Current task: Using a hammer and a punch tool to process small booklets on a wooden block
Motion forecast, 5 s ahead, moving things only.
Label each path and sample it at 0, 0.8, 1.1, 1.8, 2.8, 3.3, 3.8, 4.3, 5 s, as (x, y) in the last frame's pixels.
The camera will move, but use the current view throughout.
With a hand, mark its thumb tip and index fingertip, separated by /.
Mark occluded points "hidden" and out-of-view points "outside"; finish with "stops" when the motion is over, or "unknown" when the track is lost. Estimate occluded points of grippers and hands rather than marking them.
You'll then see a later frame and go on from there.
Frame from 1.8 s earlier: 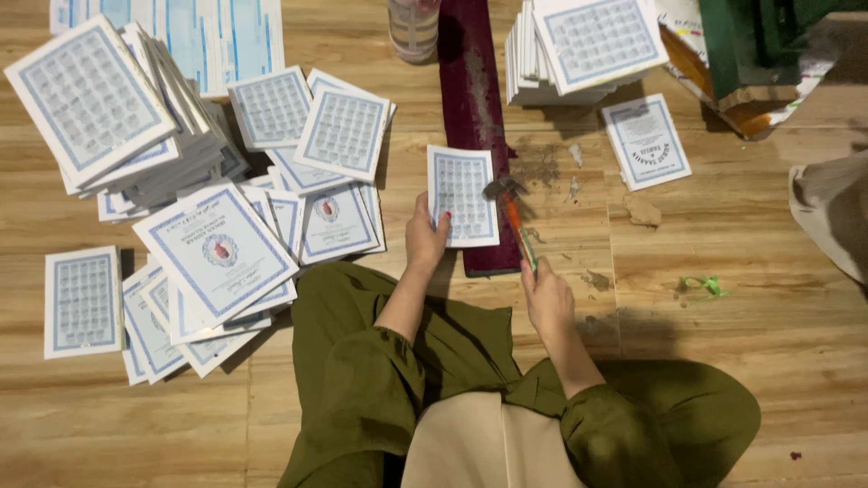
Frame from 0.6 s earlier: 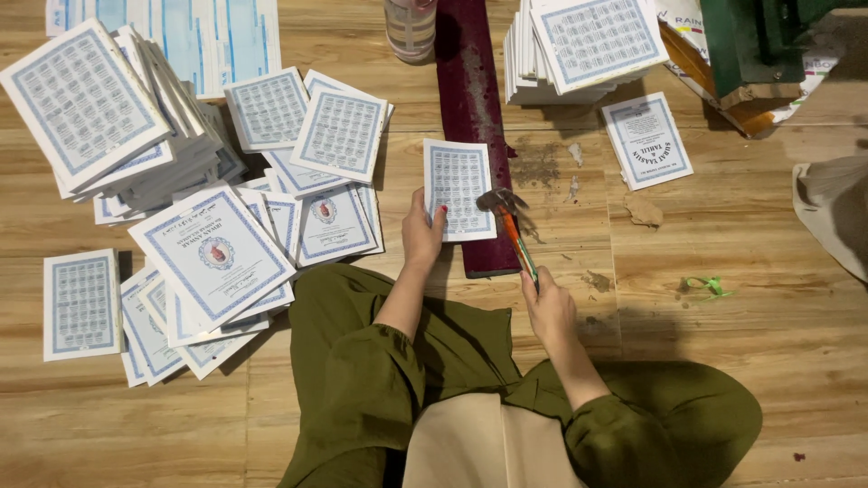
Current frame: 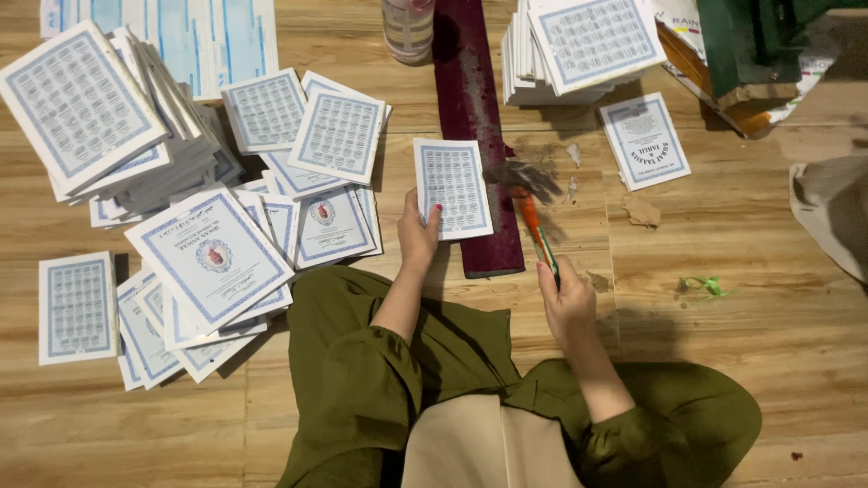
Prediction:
claw hammer with orange handle: (534, 224) (540, 232) (522, 228) (507, 240) (553, 231) (522, 238) (522, 217) (533, 209) (518, 208)
left hand: (442, 205)/(426, 186) (434, 201)/(419, 185) (433, 200)/(418, 183) (430, 205)/(418, 188) (445, 220)/(432, 209) (445, 221)/(432, 207) (443, 224)/(427, 208) stops
right hand: (541, 267)/(543, 274) (547, 275)/(546, 281) (539, 270)/(536, 283) (525, 279)/(527, 289) (543, 271)/(542, 294) (527, 279)/(537, 289) (527, 259)/(534, 275) (535, 249)/(537, 265) (527, 245)/(530, 263)

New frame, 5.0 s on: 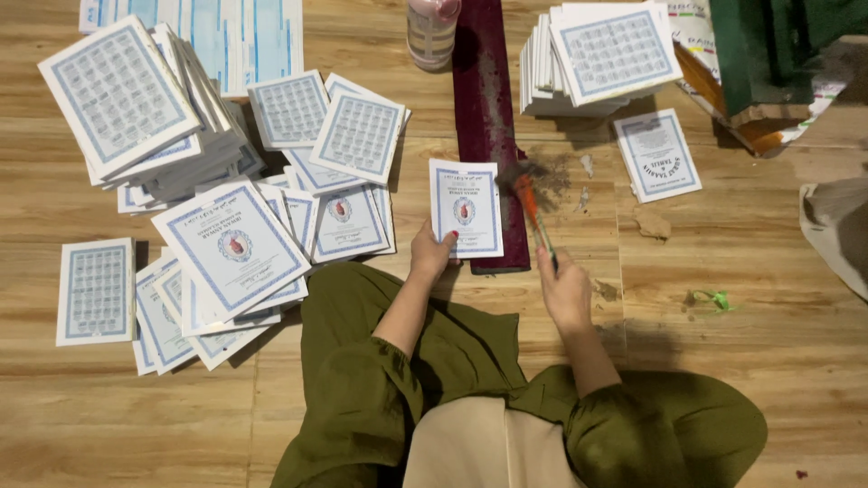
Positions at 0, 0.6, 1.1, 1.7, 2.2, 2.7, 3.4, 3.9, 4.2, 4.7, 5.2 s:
claw hammer with orange handle: (532, 214) (546, 222) (543, 255) (537, 206) (546, 216) (518, 214) (536, 234) (519, 235) (521, 244) (523, 241) (550, 230)
white booklet with blue border: (467, 209) (471, 204) (470, 238) (473, 212) (472, 219) (470, 212) (463, 199) (461, 195) (461, 191) (454, 186) (455, 185)
long maroon wooden block: (487, 127) (487, 127) (486, 168) stops
left hand: (456, 232)/(442, 217) (470, 225)/(458, 218) (463, 257)/(449, 244) (456, 233)/(449, 221) (458, 239)/(450, 227) (454, 234)/(444, 220) (448, 222)/(442, 214) (448, 220)/(442, 211) (451, 223)/(442, 213) (443, 218)/(435, 208) (445, 219)/(436, 208)
right hand: (540, 251)/(541, 269) (526, 235)/(532, 244) (530, 274)/(527, 288) (539, 246)/(542, 255) (533, 258)/(538, 271) (517, 255)/(526, 250) (541, 276)/(536, 290) (523, 277)/(531, 290) (529, 279)/(538, 294) (537, 279)/(544, 287) (546, 274)/(547, 281)

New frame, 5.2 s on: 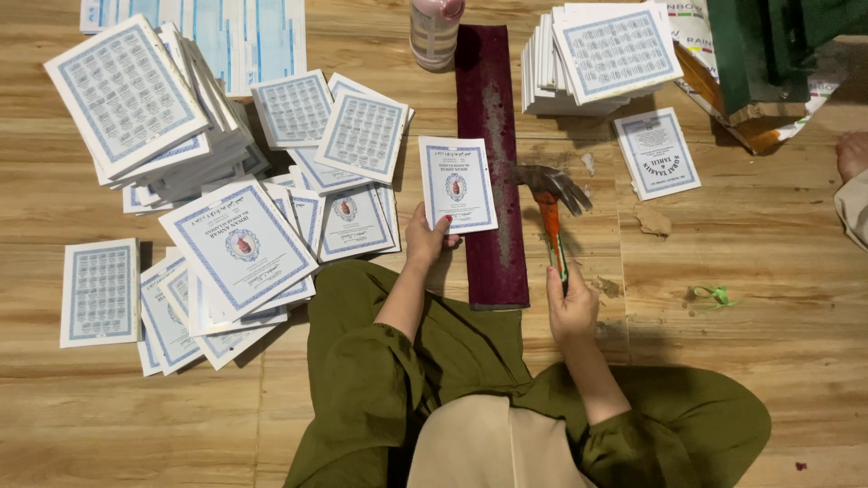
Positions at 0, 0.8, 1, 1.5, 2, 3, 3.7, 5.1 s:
claw hammer with orange handle: (553, 228) (554, 213) (521, 225) (547, 193) (552, 217) (561, 220) (567, 234) (555, 215)
white booklet with blue border: (458, 184) (466, 199) (466, 201) (466, 204) (404, 159) (356, 158) stops
white booklet with blue border: (618, 53) (618, 53) (618, 53) (618, 53) (618, 53) (663, 30) (465, 202) (470, 208)
left hand: (448, 217)/(439, 207) (466, 233)/(448, 216) (466, 233)/(449, 217) (466, 237)/(447, 218) (415, 196)/(388, 184) (619, 35)/(632, 14) (452, 220)/(425, 217) (457, 232)/(442, 213)
right hand: (550, 270)/(551, 277) (550, 258)/(547, 271) (528, 265)/(536, 280) (546, 232)/(544, 244) (557, 259)/(551, 274) (563, 260)/(552, 275) (566, 266)/(556, 283) (551, 257)/(552, 273)

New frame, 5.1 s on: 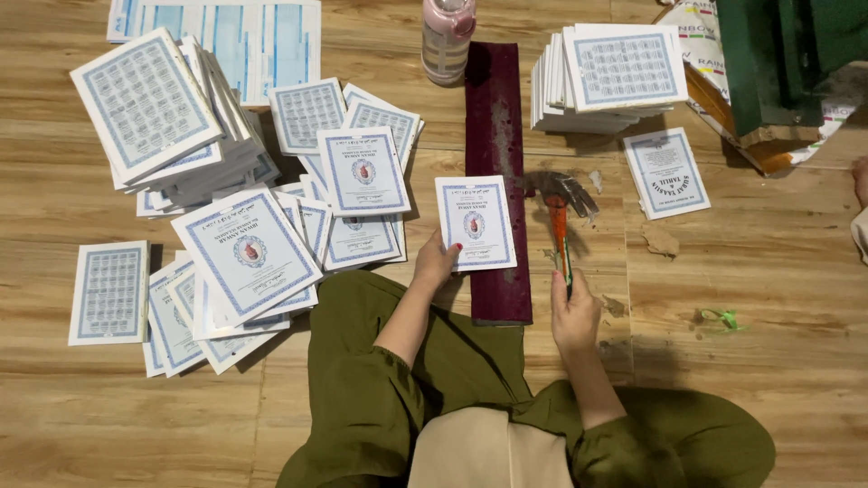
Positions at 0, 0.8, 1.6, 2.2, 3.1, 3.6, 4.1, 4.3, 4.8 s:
claw hammer with orange handle: (560, 233) (553, 205) (533, 246) (535, 252) (556, 237) (524, 230) (529, 203) (516, 199) (542, 208)
right hand: (555, 275)/(556, 291) (545, 245)/(545, 257) (535, 289)/(542, 296) (548, 296)/(552, 307) (549, 282)/(553, 295) (530, 267)/(538, 280) (536, 237)/(540, 252) (525, 232)/(534, 249) (545, 240)/(546, 257)

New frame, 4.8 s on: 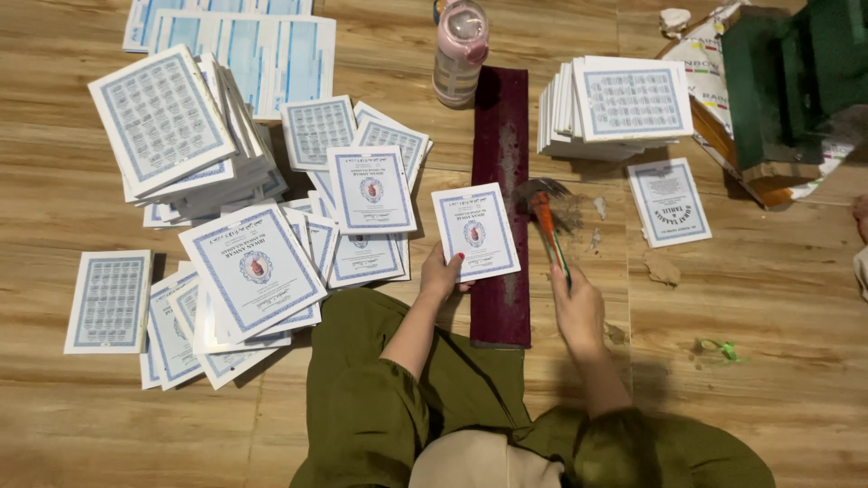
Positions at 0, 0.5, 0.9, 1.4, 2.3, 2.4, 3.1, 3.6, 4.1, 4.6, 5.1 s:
claw hammer with orange handle: (549, 233) (550, 284) (550, 290) (565, 276) (620, 293) (613, 292) (571, 275) (561, 265) (551, 279) (535, 263) (545, 252)
white booklet with blue border: (476, 232) (475, 230) (405, 169) (357, 165) stops
white booklet with blue border: (633, 100) (633, 100) (633, 100) (633, 100) (541, 245) (509, 252) (484, 240) stops
left hand: (465, 255)/(454, 243) (470, 256)/(456, 243) (379, 199)/(352, 181) (488, 171)/(493, 123) (557, 192)/(562, 179) (531, 195)/(534, 158) (474, 256)/(461, 251) (467, 257)/(456, 244) (469, 262)/(452, 245) (467, 262)/(453, 246) (461, 261)/(447, 247)
right hand: (551, 266)/(550, 282) (558, 327)/(564, 337) (562, 332)/(567, 342) (570, 314)/(567, 327) (614, 313)/(594, 326) (606, 315)/(589, 329) (571, 313)/(562, 329) (560, 309)/(557, 319) (548, 321)/(553, 332) (542, 311)/(544, 321) (546, 295)/(550, 306)

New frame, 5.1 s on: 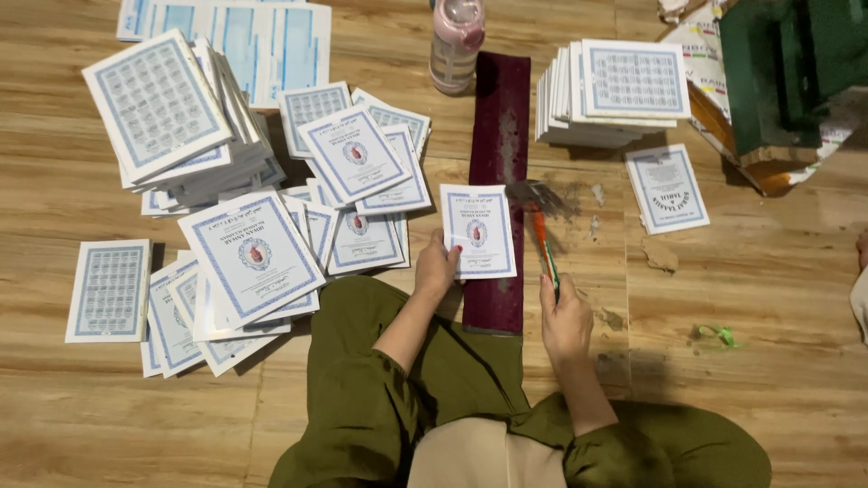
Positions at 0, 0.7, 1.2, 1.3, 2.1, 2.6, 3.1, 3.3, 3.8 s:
claw hammer with orange handle: (542, 237) (543, 219) (530, 233) (528, 232) (544, 264) (617, 277) (567, 276) (563, 272) (561, 243)
white booklet with blue border: (479, 232) (478, 232) (480, 232) (480, 232) (471, 211) (504, 202) (471, 262) (486, 236) (476, 242)
left hand: (460, 249)/(446, 235) (459, 250)/(445, 236) (461, 248)/(447, 236) (461, 246)/(446, 233) (451, 228)/(440, 216) (458, 213)/(459, 195) (467, 257)/(456, 255) (470, 245)/(464, 234) (461, 256)/(450, 242)
right hand: (544, 279)/(548, 290) (545, 256)/(548, 273) (534, 270)/(544, 273) (538, 268)/(543, 279) (553, 304)/(562, 318) (609, 307)/(590, 317) (568, 311)/(556, 329) (566, 308)/(556, 324) (552, 283)/(549, 299)

